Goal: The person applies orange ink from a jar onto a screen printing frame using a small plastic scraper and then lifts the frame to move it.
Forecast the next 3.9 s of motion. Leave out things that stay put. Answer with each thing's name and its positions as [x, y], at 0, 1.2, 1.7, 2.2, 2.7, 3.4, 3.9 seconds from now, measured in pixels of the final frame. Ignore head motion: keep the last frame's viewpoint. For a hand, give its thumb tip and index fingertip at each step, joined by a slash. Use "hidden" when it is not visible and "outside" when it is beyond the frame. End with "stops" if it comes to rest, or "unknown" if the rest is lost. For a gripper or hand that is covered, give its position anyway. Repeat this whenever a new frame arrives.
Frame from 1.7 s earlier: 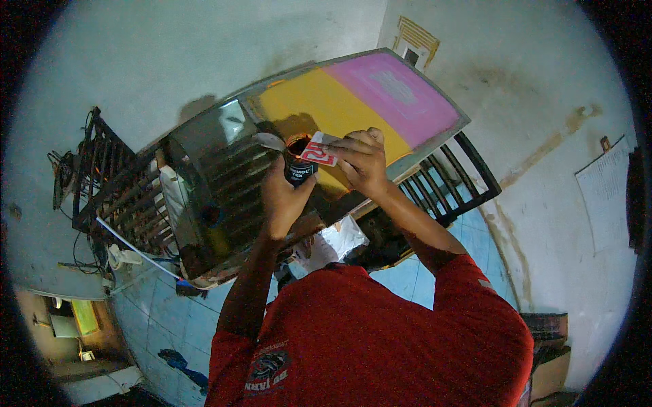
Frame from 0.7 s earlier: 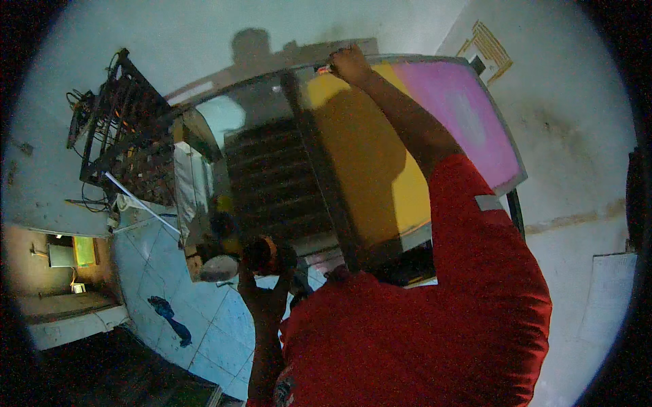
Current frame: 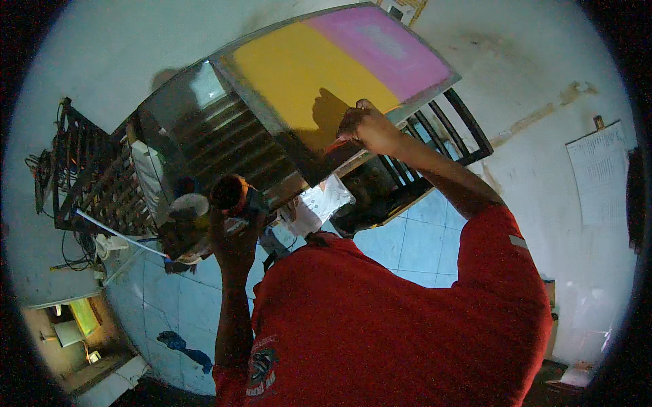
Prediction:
black jar of orange ink: [236, 196] [228, 176] [234, 196] [241, 201] [281, 153] [240, 195] [248, 187]
red plastic scraper card: [338, 144] [274, 32] [296, 59] [366, 109] [301, 139] [293, 20] [309, 67]
metal spoon with ink-coated handle: [195, 206] [193, 192] [193, 214] [198, 210] [248, 138] [203, 213] [208, 201]
left hand: [261, 214]/[234, 194] [252, 189]/[227, 173] [256, 207]/[226, 193] [266, 220]/[238, 201] [301, 168]/[273, 145] [262, 202]/[235, 181] [268, 197]/[240, 182]
right hand: [346, 135]/[340, 132] [287, 30]/[286, 26] [299, 56]/[298, 54] [374, 113]/[373, 109] [324, 144]/[316, 134] [306, 16]/[305, 13] [311, 67]/[309, 63]

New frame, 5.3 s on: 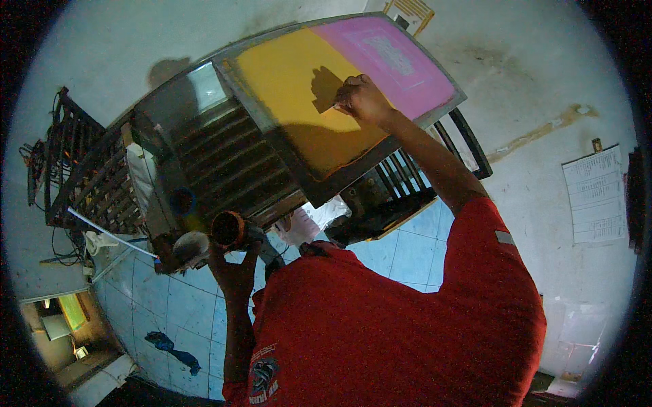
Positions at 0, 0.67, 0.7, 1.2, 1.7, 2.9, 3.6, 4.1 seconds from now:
black jar of orange ink: [235, 231] [229, 234] [229, 234] [239, 225] [256, 224] [242, 235] [238, 240] [234, 246]
red plastic scraper card: [337, 105] [340, 114] [343, 117] [401, 107] [332, 189] [428, 112] [403, 123] [340, 171]
metal spoon with ink-coated handle: [196, 245] [189, 248] [189, 248] [199, 232] [213, 224] [203, 240] [200, 243] [196, 249]
left hand: [254, 248]/[229, 235] [248, 248]/[221, 238] [247, 250]/[221, 239] [258, 243]/[237, 221] [279, 244]/[258, 219] [258, 249]/[234, 231] [257, 252]/[234, 235] [253, 260]/[234, 244]
right hand: [344, 108]/[341, 105] [346, 115]/[341, 111] [348, 120]/[343, 116] [403, 113]/[400, 112] [354, 201]/[350, 189] [427, 109]/[430, 112] [411, 127]/[413, 128] [348, 167]/[352, 165]

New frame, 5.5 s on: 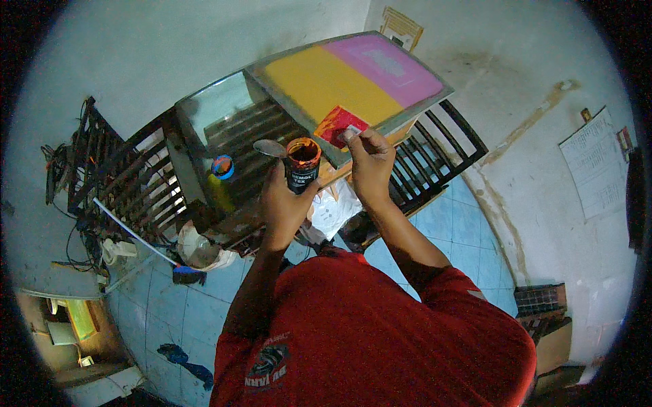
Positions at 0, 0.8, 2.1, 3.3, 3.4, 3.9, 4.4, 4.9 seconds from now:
black jar of orange ink: [302, 166] [274, 203] [247, 236] [283, 257] [285, 264] [283, 280] [281, 276] [295, 267]
red plastic scraper card: [340, 128] [415, 104] [316, 117] [383, 221] [389, 226] [435, 280] [405, 277] [336, 241]
metal spoon with ink-coated handle: [275, 150] [240, 199] [210, 243] [257, 268] [261, 274] [267, 290] [265, 280] [271, 269]
left hand: [314, 181]/[288, 162] [290, 214]/[268, 197] [266, 244]/[240, 230] [304, 267]/[285, 254] [306, 271]/[287, 259] [293, 283]/[284, 278] [293, 281]/[280, 277] [306, 279]/[286, 273]
right hand: [346, 136]/[344, 131] [421, 109]/[422, 108] [326, 116]/[326, 112] [390, 223]/[390, 221] [395, 228]/[394, 226] [440, 279]/[435, 277] [412, 293]/[408, 282] [346, 247]/[349, 251]

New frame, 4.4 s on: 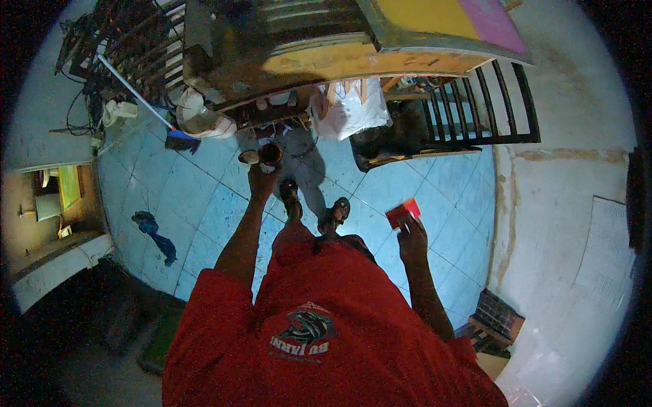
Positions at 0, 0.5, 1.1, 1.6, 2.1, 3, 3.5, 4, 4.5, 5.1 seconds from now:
black jar of orange ink: [270, 157] [283, 149] [289, 151] [284, 142] [261, 166] [263, 135] [257, 129] [245, 109] [242, 59] [269, 35]
red plastic scraper card: [402, 213] [345, 127] [347, 123] [351, 136] [276, 144] [385, 99] [397, 113] [381, 103] [356, 68] [381, 27]
metal spoon with ink-coated handle: [251, 157] [257, 140] [258, 129] [314, 115] [314, 114] [314, 110] [314, 115] [296, 96] [284, 52] [317, 17]
left hand: [281, 167]/[269, 159] [293, 164]/[273, 150] [310, 166]/[278, 143] [297, 156]/[267, 133] [296, 160]/[273, 128] [287, 144]/[268, 117] [293, 144]/[262, 107] [276, 122]/[249, 96] [266, 76]/[235, 53] [285, 51]/[261, 33]
right hand: [401, 233]/[402, 219] [355, 140]/[356, 146] [365, 137]/[361, 127] [362, 124]/[351, 102] [273, 132]/[267, 122] [391, 80]/[373, 71] [407, 92]/[386, 79] [393, 84]/[375, 75] [369, 53]/[363, 59] [392, 13]/[381, 9]

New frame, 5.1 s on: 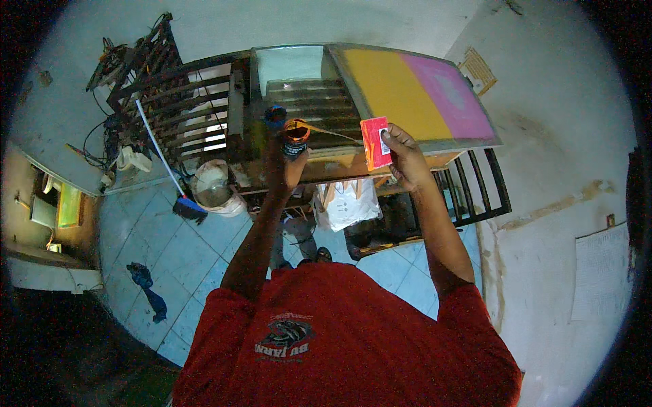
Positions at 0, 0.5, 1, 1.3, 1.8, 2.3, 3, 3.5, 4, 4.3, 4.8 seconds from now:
red plastic scraper card: [376, 142] [379, 141] [318, 167] [236, 224] [170, 265] [121, 233] [72, 224] [71, 211] [74, 206] [80, 209] [92, 208]
metal spoon with ink-coated handle: [334, 133] [335, 127] [261, 159] [191, 207] [133, 312] [183, 375] [110, 319] [68, 265] [67, 244] [75, 235] [87, 233]
left hand: [303, 152]/[286, 134] [310, 140]/[292, 120] [288, 187]/[287, 177] [212, 231]/[216, 223] [145, 315]/[148, 315] [197, 376]/[201, 378] [120, 324]/[121, 325] [73, 270]/[74, 271] [71, 249]/[72, 251] [78, 239]/[79, 241] [89, 235]/[90, 235]
right hand: [384, 132]/[377, 128] [387, 133]/[378, 126] [327, 161]/[316, 151] [234, 232]/[228, 222] [172, 268]/[173, 270] [118, 231]/[118, 232] [72, 229]/[71, 227] [71, 214]/[72, 213] [73, 205]/[74, 206] [80, 207]/[81, 208] [92, 206]/[93, 207]

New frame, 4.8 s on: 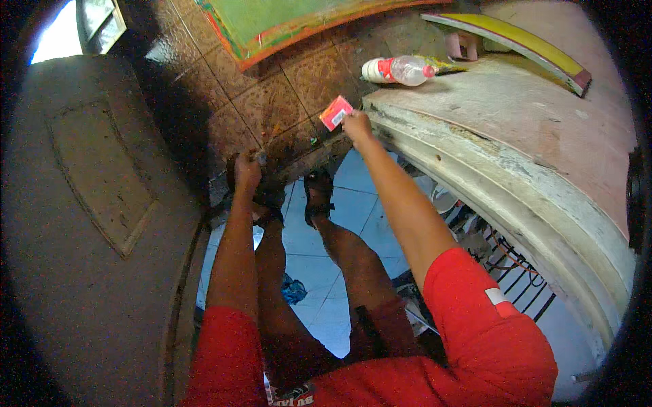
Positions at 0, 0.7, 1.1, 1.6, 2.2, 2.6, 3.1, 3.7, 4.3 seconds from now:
red plastic scraper card: [336, 113] [324, 97] [324, 97] [324, 97] hidden hidden hidden hidden hidden
metal spoon with ink-coated handle: [262, 151] [283, 110] [283, 110] [283, 110] hidden hidden hidden hidden hidden
left hand: [258, 158]/[256, 150] [272, 356]/[269, 350] [325, 378]/[321, 373] [379, 364]/[379, 360] [365, 375]/[368, 368] [363, 363]/[363, 357] [391, 371]/[393, 368] [395, 396]/[396, 393] [417, 393]/[420, 389]
right hand: [342, 117]/[340, 120] [381, 254]/[378, 253] [407, 252]/[405, 243] [316, 335]/[313, 329] [245, 377]/[239, 371] [259, 400]/[255, 397] [309, 393]/[307, 389] [353, 398]/[352, 395] [402, 398]/[404, 395]

